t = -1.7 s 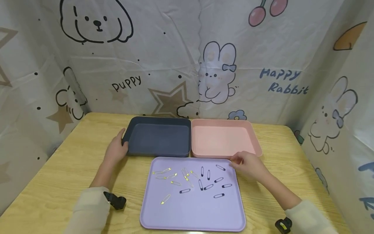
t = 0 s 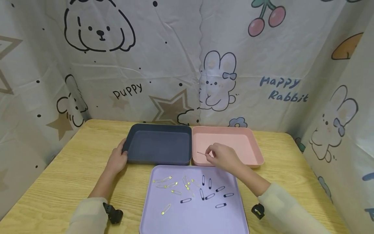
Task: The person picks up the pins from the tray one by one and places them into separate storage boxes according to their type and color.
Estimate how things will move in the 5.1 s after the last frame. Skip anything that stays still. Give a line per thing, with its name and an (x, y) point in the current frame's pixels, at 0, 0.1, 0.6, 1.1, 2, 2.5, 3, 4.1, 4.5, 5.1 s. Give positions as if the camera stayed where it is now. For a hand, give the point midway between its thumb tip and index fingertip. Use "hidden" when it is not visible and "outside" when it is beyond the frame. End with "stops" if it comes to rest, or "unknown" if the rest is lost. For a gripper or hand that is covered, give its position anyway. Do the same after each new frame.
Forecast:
black safety pin: (202, 153) (198, 151) (183, 142) (170, 136) (157, 143) (156, 151) stops
right hand: (206, 154) (203, 152) (188, 144) (175, 139) (158, 141) (170, 140) (178, 142) (194, 148) (202, 153) (216, 165)

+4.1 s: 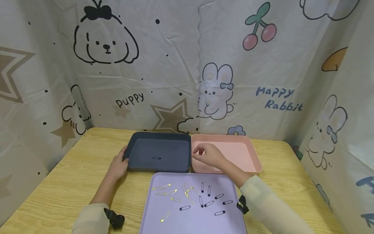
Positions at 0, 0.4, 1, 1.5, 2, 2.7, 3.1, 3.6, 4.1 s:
black safety pin: (227, 202) (227, 202) (227, 202) (227, 202) (228, 202) (223, 197) (217, 181) (202, 158) (185, 145)
right hand: (193, 154) (201, 159) (214, 171) (225, 190) (228, 199) (228, 196) (221, 181) (206, 158) (189, 145)

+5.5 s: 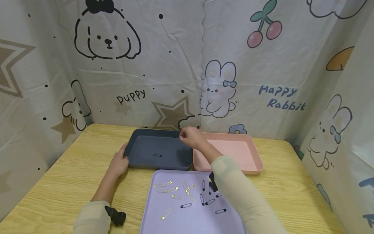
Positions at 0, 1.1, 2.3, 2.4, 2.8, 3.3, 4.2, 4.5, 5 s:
black safety pin: (177, 138) (181, 150) stops
black safety pin: (219, 196) (219, 196) (219, 196) (219, 196) (219, 196) (219, 196) (219, 193) (217, 191) (205, 164)
right hand: (180, 137) (187, 143) (205, 158) (207, 160) (214, 166) (220, 184) (220, 192) (218, 188) (207, 164)

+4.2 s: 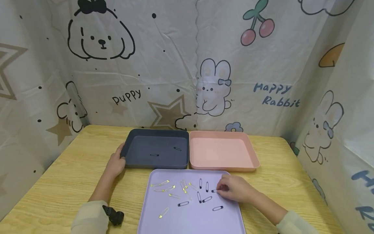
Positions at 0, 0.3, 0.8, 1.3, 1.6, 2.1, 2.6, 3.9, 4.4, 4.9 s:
black safety pin: (216, 190) (214, 188) (201, 162) (178, 150) (172, 152) (173, 158) stops
right hand: (217, 190) (215, 186) (203, 162) (182, 151) (175, 151) (174, 151) (179, 153) (213, 192) (218, 204) (219, 203)

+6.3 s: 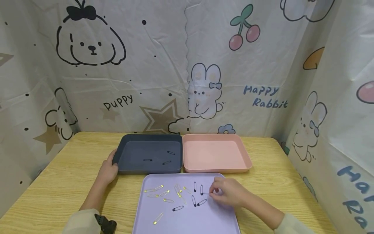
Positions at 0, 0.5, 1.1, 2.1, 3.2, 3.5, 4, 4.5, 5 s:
black safety pin: (206, 194) (203, 187) (198, 181) (181, 166) (164, 155) (162, 153) stops
right hand: (210, 193) (206, 186) (202, 180) (187, 165) (169, 155) (167, 153) (163, 153) stops

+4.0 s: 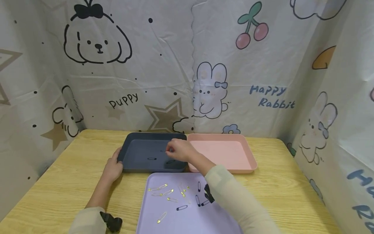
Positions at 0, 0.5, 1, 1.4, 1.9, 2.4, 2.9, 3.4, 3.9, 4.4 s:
black safety pin: (163, 151) (164, 150) (165, 152) (169, 160) stops
right hand: (167, 152) (168, 150) (168, 150) (171, 151) (175, 152) (180, 156) (189, 162) (195, 168) (204, 177) (207, 193)

